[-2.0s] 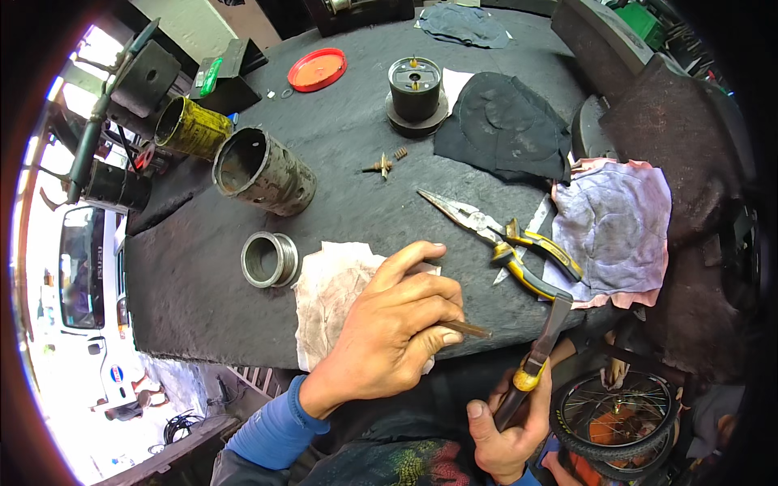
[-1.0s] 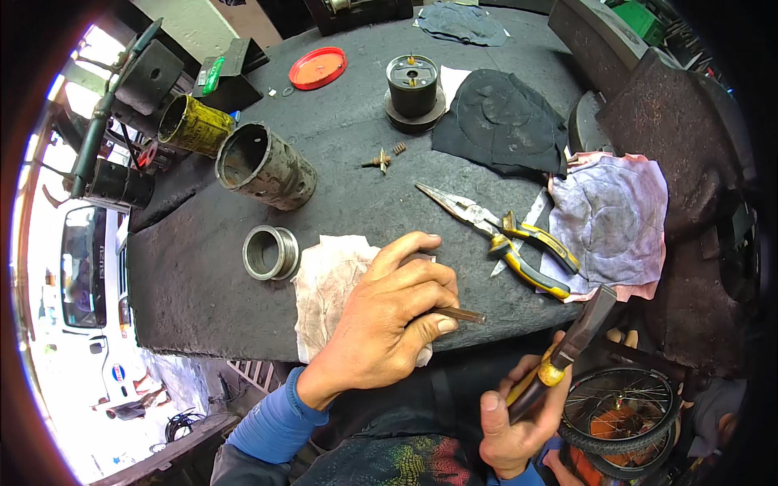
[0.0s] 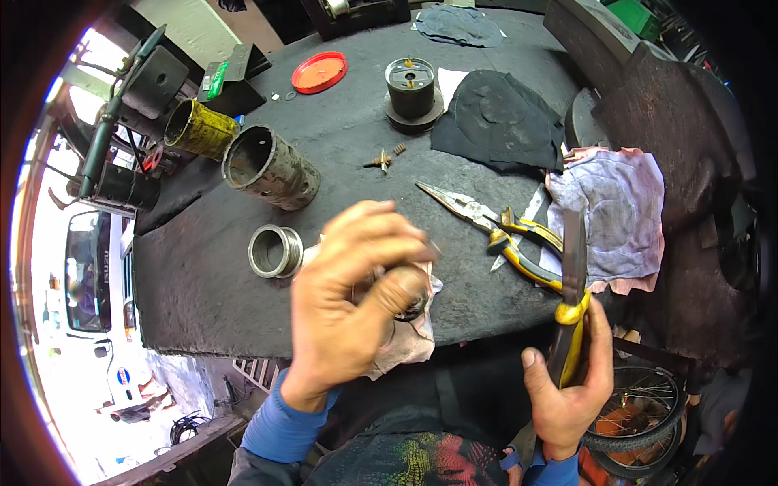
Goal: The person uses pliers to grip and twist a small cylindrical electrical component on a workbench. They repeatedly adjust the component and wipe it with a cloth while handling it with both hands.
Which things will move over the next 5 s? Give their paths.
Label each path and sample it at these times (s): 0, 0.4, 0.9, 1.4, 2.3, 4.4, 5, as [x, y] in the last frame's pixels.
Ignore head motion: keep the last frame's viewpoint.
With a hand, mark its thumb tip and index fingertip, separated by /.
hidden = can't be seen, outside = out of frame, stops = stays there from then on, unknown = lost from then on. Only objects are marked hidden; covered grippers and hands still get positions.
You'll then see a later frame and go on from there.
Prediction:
combination pliers with yellow-black handles: [571, 306] [564, 206] [536, 204] [536, 204] [536, 204] hidden [309, 484]
small metal punch rod: [422, 271] [395, 241] [461, 350] [516, 343] [469, 251] hidden [430, 301]
black round solenoid cap with copper studs: [410, 305] [410, 305] [410, 305] [400, 309] [339, 422] [257, 385] [229, 425]
left hand: [423, 278]/[425, 254] [396, 267]/[392, 236] [452, 374]/[447, 318] [405, 328]/[396, 280] [377, 424]/[327, 386] [228, 350]/[264, 353] [199, 378]/[251, 390]
right hand: [530, 352]/[588, 295] [561, 265]/[589, 204] [455, 365]/[461, 332] [515, 349]/[520, 328] [476, 275]/[473, 261] [698, 310]/[695, 238] outside

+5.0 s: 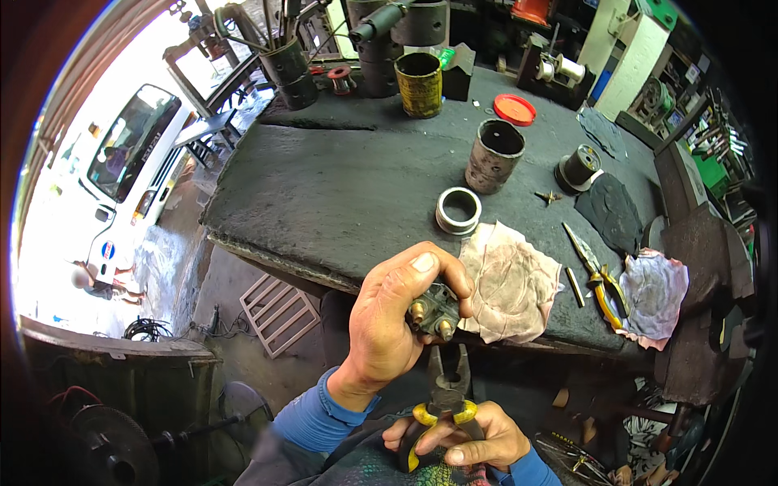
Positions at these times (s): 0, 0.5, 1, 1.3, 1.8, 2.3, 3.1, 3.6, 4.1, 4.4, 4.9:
combination pliers with yellow-black handles: [445, 408] [455, 408] [458, 408] [455, 411] [450, 419] [450, 418] [451, 423] [451, 421] [452, 421] [447, 427] [447, 427]
black round solenoid cap with copper studs: [433, 312] [461, 333] [469, 339] [470, 346] [467, 357] [469, 352] [474, 365] [477, 361] [476, 362] [474, 371] [470, 374]
left hand: [420, 256]/[457, 292] [456, 282]/[485, 314] [467, 291]/[489, 325] [469, 305]/[490, 334] [466, 317]/[487, 342] [469, 312]/[487, 339] [487, 330]/[496, 357] [488, 327]/[498, 356] [483, 326]/[500, 350] [479, 339]/[493, 361] [476, 343]/[487, 363]
right hand: [452, 460]/[417, 448] [459, 458]/[421, 443] [464, 451]/[422, 445] [466, 451]/[416, 454] [445, 463]/[398, 415] [444, 469]/[399, 423] [450, 474]/[426, 460] [441, 471]/[420, 459] [447, 470]/[416, 457] [439, 471]/[404, 440] [438, 463]/[425, 459]

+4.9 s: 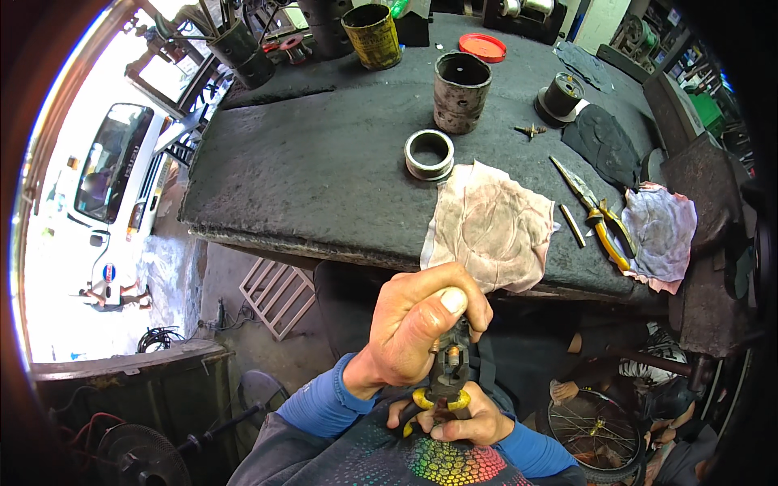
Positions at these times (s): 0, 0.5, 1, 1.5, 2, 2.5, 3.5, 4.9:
combination pliers with yellow-black handles: [442, 396] [438, 395] [437, 393] [433, 393] [441, 384] [441, 376] [432, 362] [452, 365]
black round solenoid cap with copper studs: [453, 337] [449, 338] [450, 337] [440, 348] [441, 280] [452, 301] [426, 311] [460, 287]
left hand: [453, 300]/[475, 321] [449, 298]/[469, 325] [454, 300]/[465, 326] [472, 308]/[458, 332] [472, 241]/[467, 282] [452, 257]/[477, 285] [471, 286]/[452, 296] [463, 246]/[458, 256]
right hand: [439, 435]/[427, 431] [435, 433]/[425, 432] [436, 434]/[412, 416] [434, 434]/[399, 406] [441, 441]/[400, 401] [455, 437]/[402, 416] [451, 418]/[418, 415] [455, 421]/[409, 369]

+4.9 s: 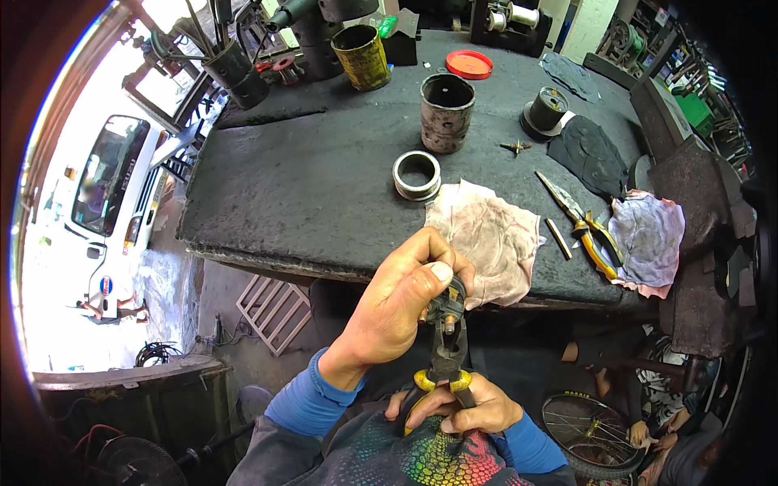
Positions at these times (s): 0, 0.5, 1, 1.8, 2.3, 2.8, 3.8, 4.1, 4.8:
combination pliers with yellow-black handles: [444, 377] [444, 380] [442, 383] [457, 355] [457, 360] [456, 359] [501, 312] [514, 296] [473, 344]
black round solenoid cap with copper studs: [446, 304] [448, 308] [448, 317] [428, 278] [430, 293] [425, 291] [430, 279] [427, 259] [404, 289]
left hand: [448, 265]/[444, 275] [451, 274]/[441, 280] [453, 289]/[445, 292] [416, 250]/[427, 265] [428, 295]/[428, 283] [431, 302]/[425, 281] [465, 291]/[433, 267] [456, 261]/[428, 246] [419, 313]/[405, 272]
right hand: [448, 431]/[402, 382] [450, 430]/[408, 397] [447, 428]/[421, 418] [448, 402]/[434, 390] [452, 407]/[441, 398] [452, 407]/[442, 390] [505, 352]/[497, 321] [522, 322]/[527, 287] [482, 398]/[461, 368]

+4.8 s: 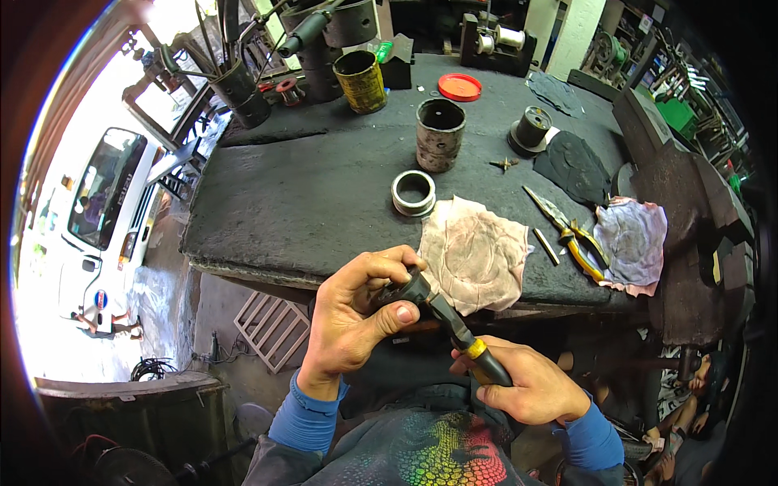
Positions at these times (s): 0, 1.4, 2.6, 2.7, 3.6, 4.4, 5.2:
combination pliers with yellow-black handles: [470, 345] [476, 350] [479, 322] [477, 319] [505, 313] [501, 320] [503, 326]
black round solenoid cap with copper studs: [407, 292] [429, 291] [430, 283] [427, 281] [429, 307] [440, 315] [433, 338]
left hand: [422, 311]/[407, 277] [439, 311]/[429, 283] [445, 287]/[429, 275] [443, 282]/[427, 276] [427, 263]/[443, 290] [436, 274]/[457, 300] [448, 303]/[447, 334]
right hand: [483, 396]/[460, 369] [491, 398]/[473, 371] [487, 351]/[493, 330] [486, 347]/[493, 328] [526, 325]/[519, 300] [516, 338]/[513, 312] [519, 328]/[520, 311]

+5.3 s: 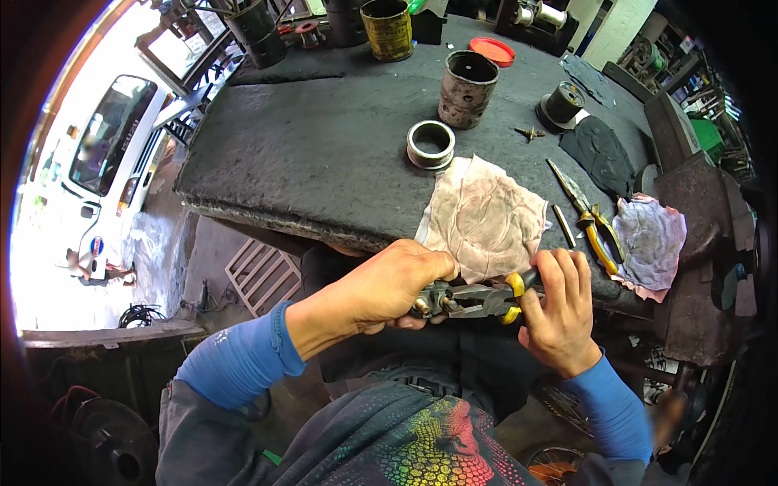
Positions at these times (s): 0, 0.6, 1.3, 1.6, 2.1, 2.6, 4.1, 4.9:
combination pliers with yellow-black handles: [507, 299] [520, 288] [514, 289] [514, 287] [519, 301] [520, 296] [513, 287] [513, 304]
black round solenoid cap with copper studs: [432, 300] [430, 271] [442, 260] [448, 265] [458, 281] [464, 276] [446, 264] [443, 299]
left hand: [454, 266]/[448, 301] [446, 235]/[449, 267] [445, 214]/[460, 258] [450, 221]/[463, 261] [463, 237]/[469, 275] [468, 231]/[479, 270] [444, 214]/[462, 254] [467, 270]/[463, 302]
right hand: [523, 304]/[528, 286] [540, 295]/[535, 268] [528, 313]/[529, 283] [528, 313]/[529, 282] [530, 315]/[534, 302] [531, 316]/[535, 296] [529, 312]/[531, 280] [530, 302]/[536, 292]

